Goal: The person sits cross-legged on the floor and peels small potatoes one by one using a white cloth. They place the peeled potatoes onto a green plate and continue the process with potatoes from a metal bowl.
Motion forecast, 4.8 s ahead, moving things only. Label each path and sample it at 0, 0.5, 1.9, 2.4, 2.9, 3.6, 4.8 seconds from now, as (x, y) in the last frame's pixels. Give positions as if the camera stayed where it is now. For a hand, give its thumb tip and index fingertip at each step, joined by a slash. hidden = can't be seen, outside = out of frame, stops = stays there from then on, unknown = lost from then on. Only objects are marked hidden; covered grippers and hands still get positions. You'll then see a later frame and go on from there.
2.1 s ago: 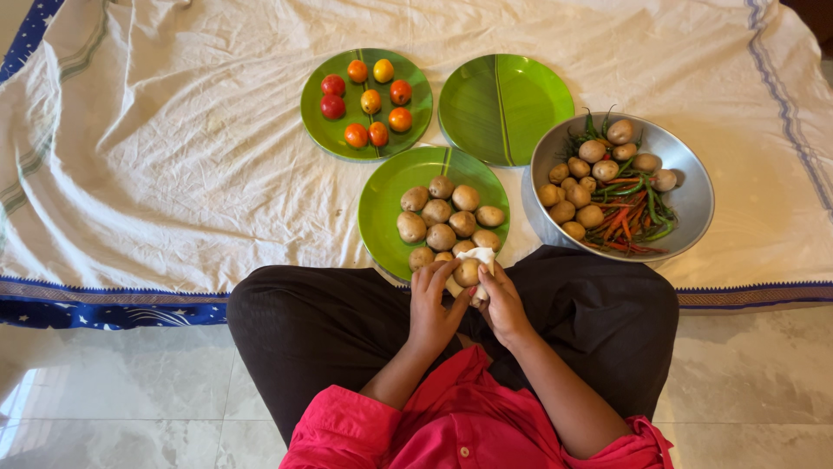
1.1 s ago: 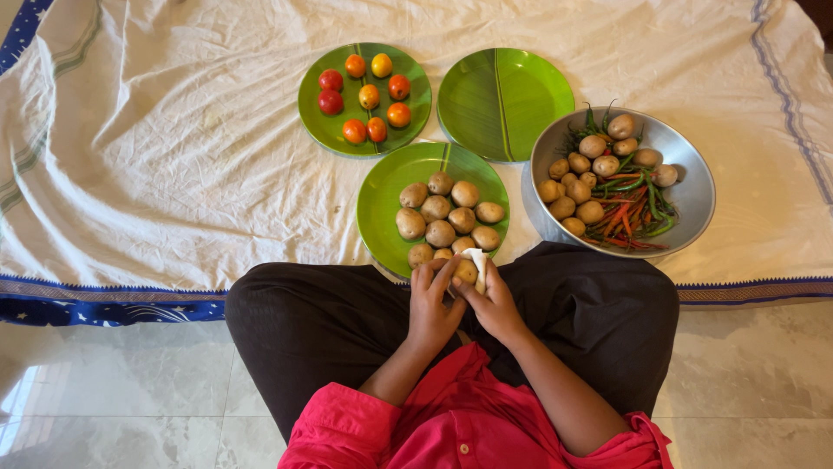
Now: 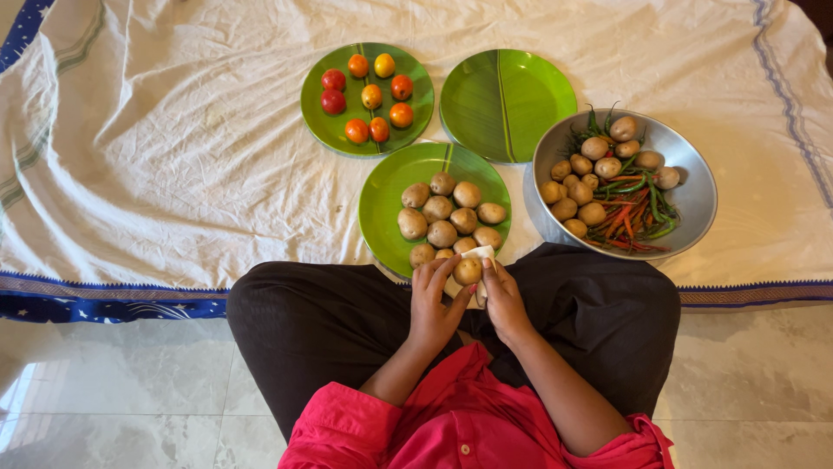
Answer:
right hand: (489, 262)/(468, 263) (464, 276)/(465, 257) (464, 277)/(464, 259) (483, 265)/(466, 259) stops

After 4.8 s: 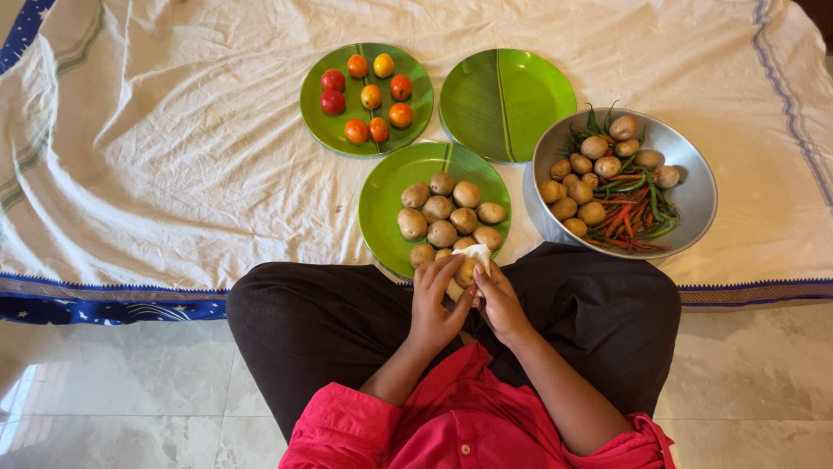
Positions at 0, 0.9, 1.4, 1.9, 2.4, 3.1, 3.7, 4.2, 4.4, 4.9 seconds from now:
right hand: (478, 263)/(462, 254) (482, 264)/(468, 254) (474, 268)/(463, 258) (472, 266)/(464, 260) (478, 265)/(463, 254) (462, 281)/(462, 259) (465, 274)/(461, 261) (472, 268)/(463, 259) (478, 268)/(466, 257) (482, 265)/(463, 257)

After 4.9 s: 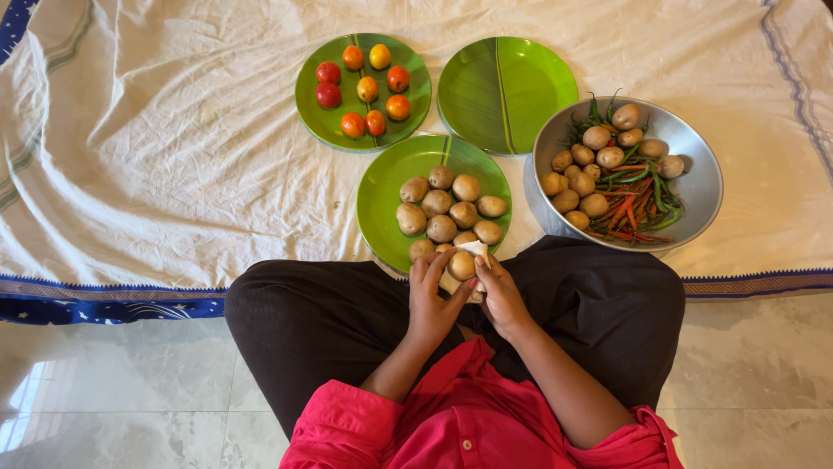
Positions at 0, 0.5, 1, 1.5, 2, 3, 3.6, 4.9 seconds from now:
white cloth: (476, 251) (474, 252) (475, 248) (477, 252) (464, 270) hidden hidden (489, 284)
small yellowish potato: (462, 264) (463, 272) (464, 265) (460, 264) (436, 245) hidden (499, 186) (499, 186)
round brown potato: (596, 137) (596, 137) (596, 137) (596, 137) (596, 137) (596, 137) (596, 137) (570, 197)
left hand: (472, 282)/(453, 249) (464, 287)/(465, 259) (466, 280)/(459, 253) (466, 281)/(455, 250) (451, 251)/(430, 231) (511, 182)/(512, 174) (572, 139)/(571, 118) (598, 208)/(589, 159)
right hand: (482, 259)/(463, 251) (472, 262)/(460, 255) (478, 262)/(463, 255) (469, 263)/(462, 254) (470, 263)/(460, 262) (451, 302)/(452, 288) (468, 283)/(466, 264) (491, 259)/(477, 257)

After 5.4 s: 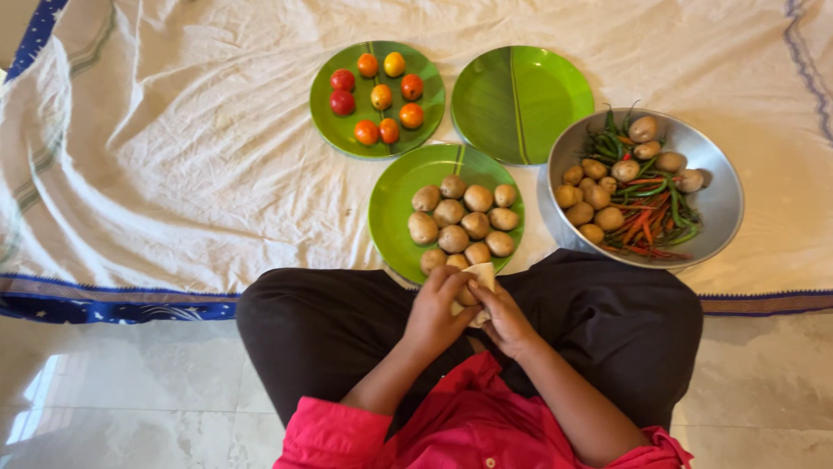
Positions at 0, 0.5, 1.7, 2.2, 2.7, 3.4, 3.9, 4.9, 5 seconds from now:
white cloth: (482, 276) (468, 273) (450, 266) stops
round brown potato: (469, 293) (455, 280) (438, 279) (442, 270) (442, 274) (441, 270) stops
left hand: (475, 309)/(470, 275) (448, 301)/(435, 272) (438, 301)/(434, 269) (444, 295)/(429, 262) (439, 298)/(431, 264) (442, 296)/(427, 261) (442, 297)/(429, 264) (441, 290)/(425, 262) (437, 291)/(425, 264)
right hand: (476, 284)/(465, 276) (466, 281)/(451, 272) (450, 268)/(434, 266) (458, 264)/(439, 265) (448, 270)/(438, 261) (459, 264)/(442, 273) (457, 265)/(440, 270) stops

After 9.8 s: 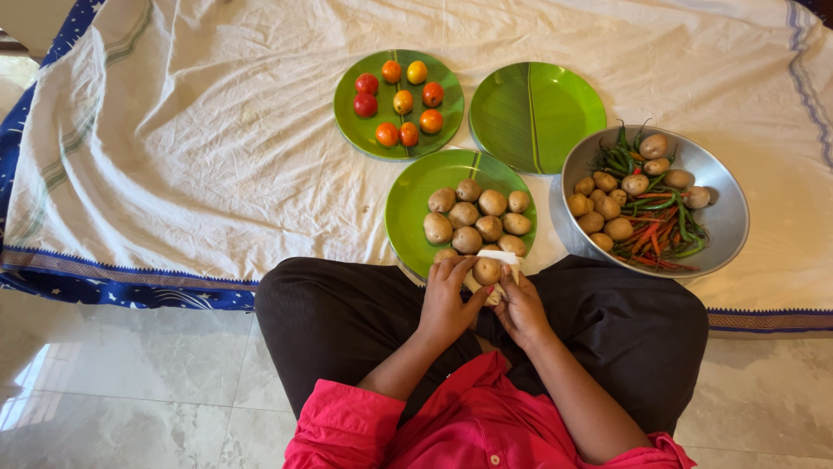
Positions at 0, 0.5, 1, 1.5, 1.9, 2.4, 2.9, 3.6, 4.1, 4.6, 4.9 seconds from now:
right hand: (507, 267)/(488, 263) (509, 267)/(490, 263) (505, 268)/(491, 269) (502, 269)/(489, 264) (499, 271)/(486, 267) (504, 269)/(488, 265) (505, 268)/(486, 264) (498, 274)/(483, 264) (512, 266)/(493, 262) (487, 281)/(486, 269) (498, 275)/(484, 269)

